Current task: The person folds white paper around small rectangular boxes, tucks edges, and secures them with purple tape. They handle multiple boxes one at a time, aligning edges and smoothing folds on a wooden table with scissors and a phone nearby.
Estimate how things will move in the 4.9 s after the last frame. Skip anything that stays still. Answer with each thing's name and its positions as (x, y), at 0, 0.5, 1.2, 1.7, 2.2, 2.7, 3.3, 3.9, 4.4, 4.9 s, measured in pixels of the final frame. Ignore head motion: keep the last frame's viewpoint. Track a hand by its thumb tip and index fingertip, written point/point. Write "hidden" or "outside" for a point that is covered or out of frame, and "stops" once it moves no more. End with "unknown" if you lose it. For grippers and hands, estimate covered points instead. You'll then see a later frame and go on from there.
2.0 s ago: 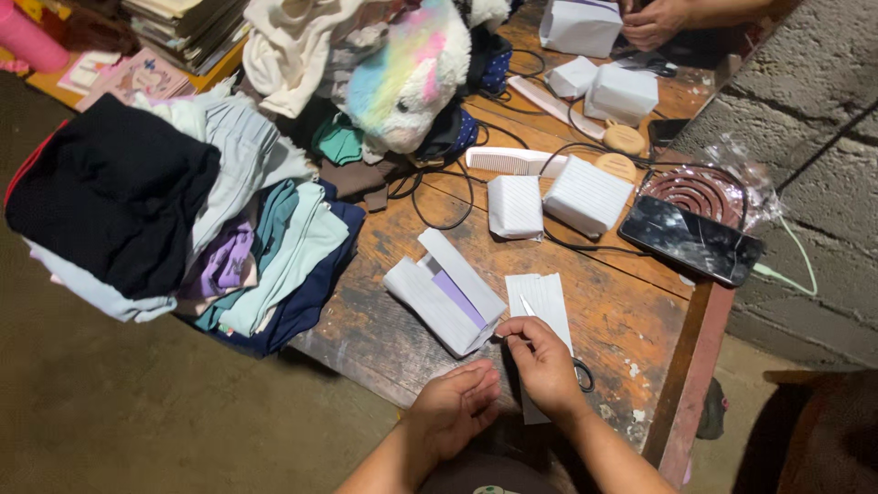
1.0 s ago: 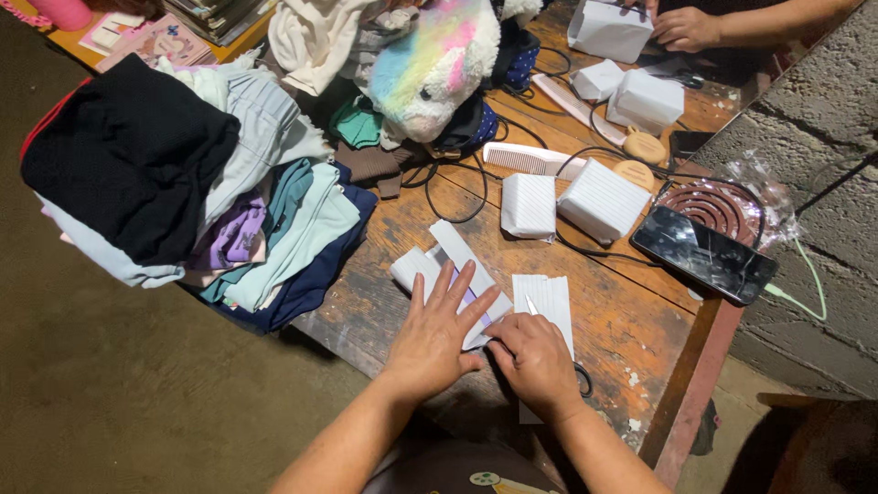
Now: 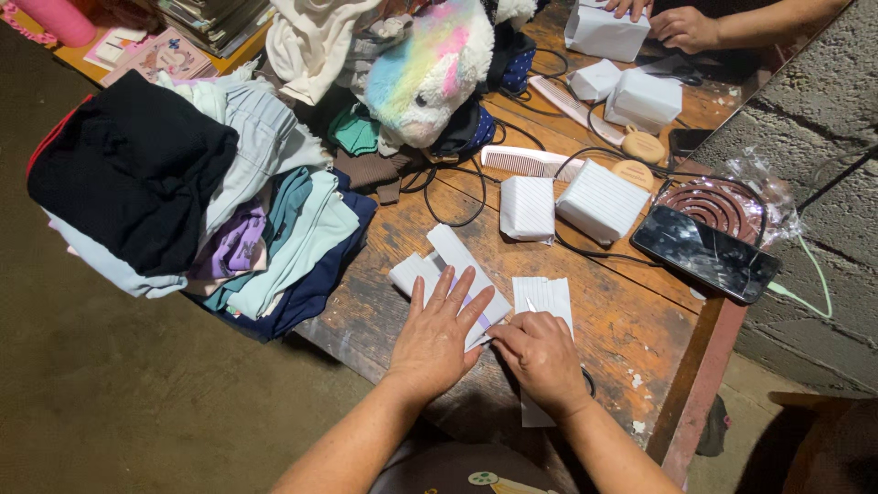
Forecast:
left hand: (478, 350)/(488, 288) (482, 359)/(488, 287) (482, 358)/(490, 286) (482, 358)/(492, 287) (484, 354)/(493, 286) (477, 348)/(493, 294) (501, 361)/(497, 291) (486, 339)/(493, 297) (488, 329)/(477, 271) (542, 380)/(542, 372)
right hand: (496, 345)/(494, 331) (501, 343)/(502, 328) (501, 348)/(497, 337) (503, 343)/(511, 334) (494, 338)/(526, 303) (491, 330)/(520, 293) (511, 343)/(535, 304) (504, 336)/(527, 298) (544, 331)/(532, 320) (645, 408)/(657, 369)

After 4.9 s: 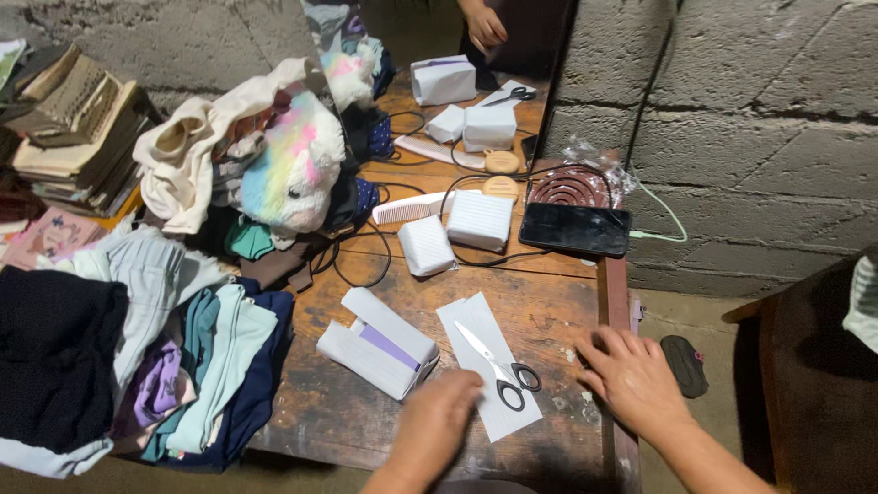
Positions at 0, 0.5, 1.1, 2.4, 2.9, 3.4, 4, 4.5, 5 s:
left hand: (475, 392)/(475, 386) (577, 412)/(558, 412) (628, 460)/(618, 453) outside (588, 421)/(626, 433) (573, 382)/(662, 393) outside outside outside
right hand: (584, 378)/(580, 339) (622, 425)/(612, 396) (592, 415)/(589, 417) (639, 456)/(578, 406) (578, 441)/(564, 450) outside/(552, 445) (666, 414)/(565, 375) (617, 385)/(570, 399) (634, 384)/(585, 387)

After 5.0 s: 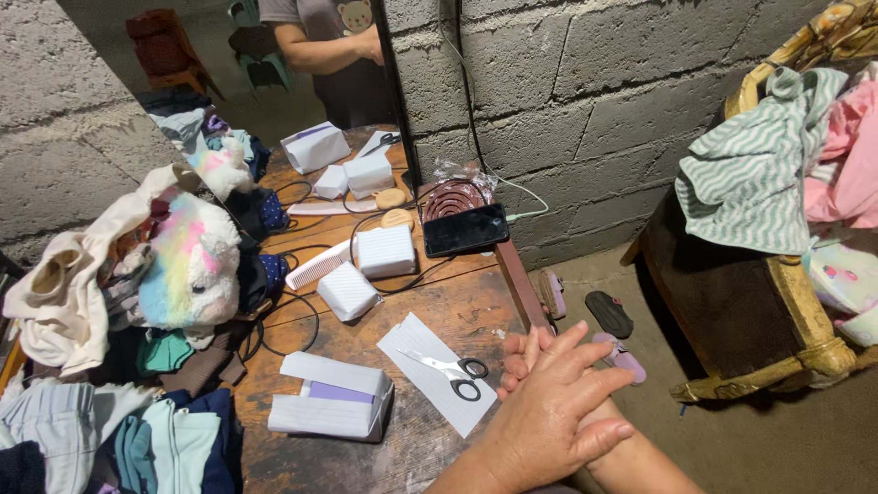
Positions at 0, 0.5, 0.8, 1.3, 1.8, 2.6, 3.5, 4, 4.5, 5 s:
left hand: (624, 436)/(626, 380) (483, 309)/(517, 304) (424, 375)/(451, 352) (379, 464)/(356, 457) (332, 432)/(315, 409) (333, 405)/(332, 378) (349, 406)/(332, 394) (333, 461)/(311, 435) (351, 456)/(329, 419) (361, 434)/(332, 420)
right hand: (544, 327)/(511, 347) (523, 362)/(490, 318) (474, 355)/(462, 329) (425, 368)/(412, 362) (399, 392)/(396, 398) (356, 389)/(366, 334) (349, 385)/(363, 336) (380, 385)/(365, 346) (381, 404)/(366, 365) (381, 410)/(373, 385)

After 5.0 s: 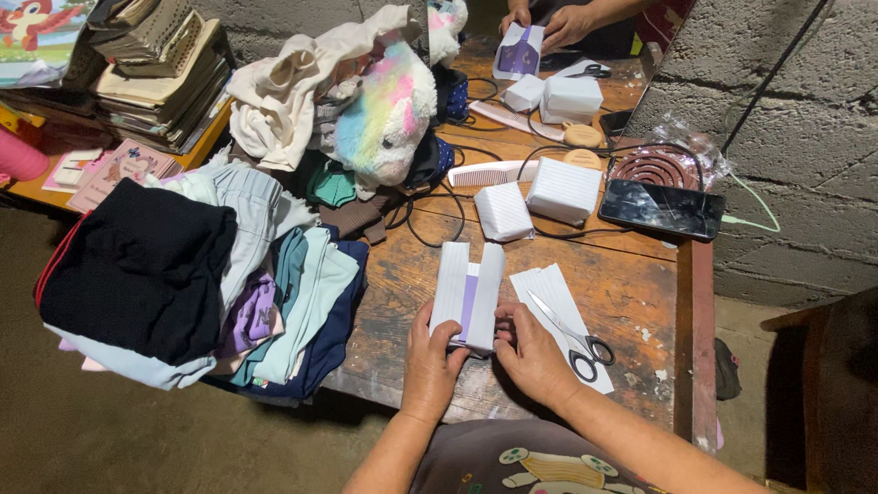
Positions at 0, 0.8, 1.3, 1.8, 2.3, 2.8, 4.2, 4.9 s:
left hand: (468, 352)/(455, 327) (467, 369)/(445, 315) (430, 295)/(437, 288) (447, 330)/(432, 296) (460, 358)/(429, 300) (451, 345)/(435, 314) (456, 351)/(451, 325) (451, 360)/(461, 329)
right hand: (498, 342)/(499, 316) (501, 343)/(503, 313) (493, 323)/(490, 306) (486, 343)/(497, 291) (495, 352)/(506, 303) (497, 354)/(506, 322) (489, 351)/(487, 321) (482, 372)/(473, 336)

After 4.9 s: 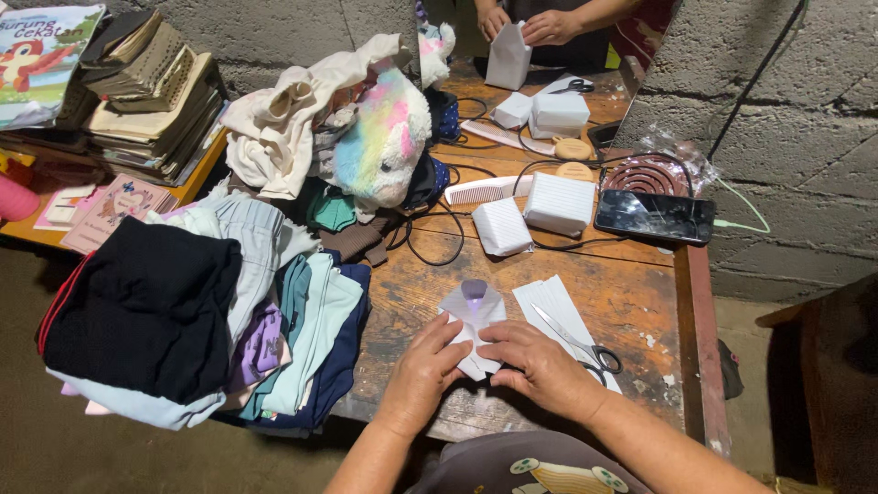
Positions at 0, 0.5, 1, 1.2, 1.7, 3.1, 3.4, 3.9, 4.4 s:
left hand: (460, 377)/(468, 345) (462, 379)/(451, 339) (450, 374)/(442, 331) (453, 371)/(442, 332) (449, 372)/(454, 332) (465, 352)/(458, 333) (462, 339)/(459, 325) (462, 333)/(447, 306) (469, 325)/(450, 282)
right hand: (492, 387)/(481, 351) (499, 336)/(491, 323) (512, 351)/(491, 325) (496, 345)/(478, 329) (494, 331)/(486, 323) (486, 348)/(492, 338) (482, 340)/(487, 332) (480, 332)/(492, 327) (479, 327)/(490, 293)

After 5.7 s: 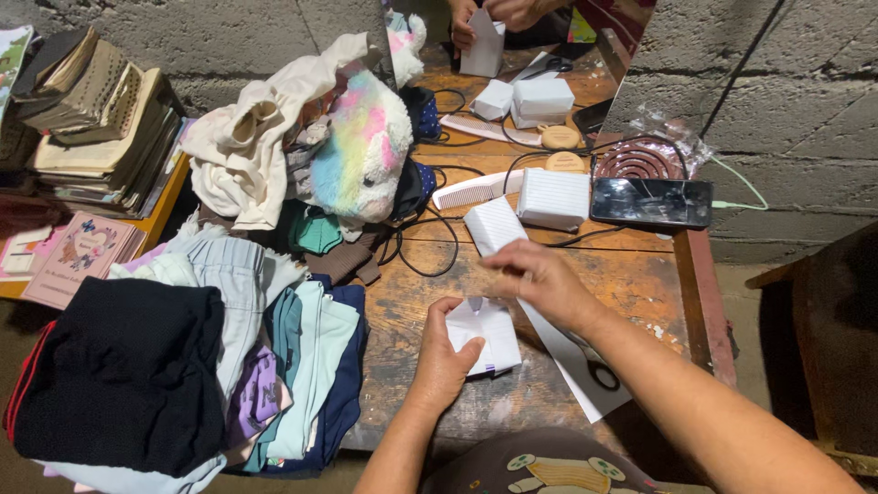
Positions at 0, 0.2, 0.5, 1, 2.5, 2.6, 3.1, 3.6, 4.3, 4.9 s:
left hand: (481, 342)/(460, 302) (482, 341)/(463, 305) (480, 339)/(461, 305) (479, 338)/(462, 303) (497, 348)/(442, 276) (497, 348)/(440, 274) (500, 347)/(438, 275) (495, 345)/(442, 273) (484, 348)/(442, 275) (486, 351)/(448, 279)
right hand: (496, 287)/(487, 265) (488, 326)/(486, 302) (502, 295)/(508, 294) (497, 352)/(507, 332) (465, 323)/(467, 301) (463, 322)/(464, 303) (458, 317)/(459, 310) (475, 318)/(473, 289) (766, 260)/(753, 279) (698, 392)/(694, 367)

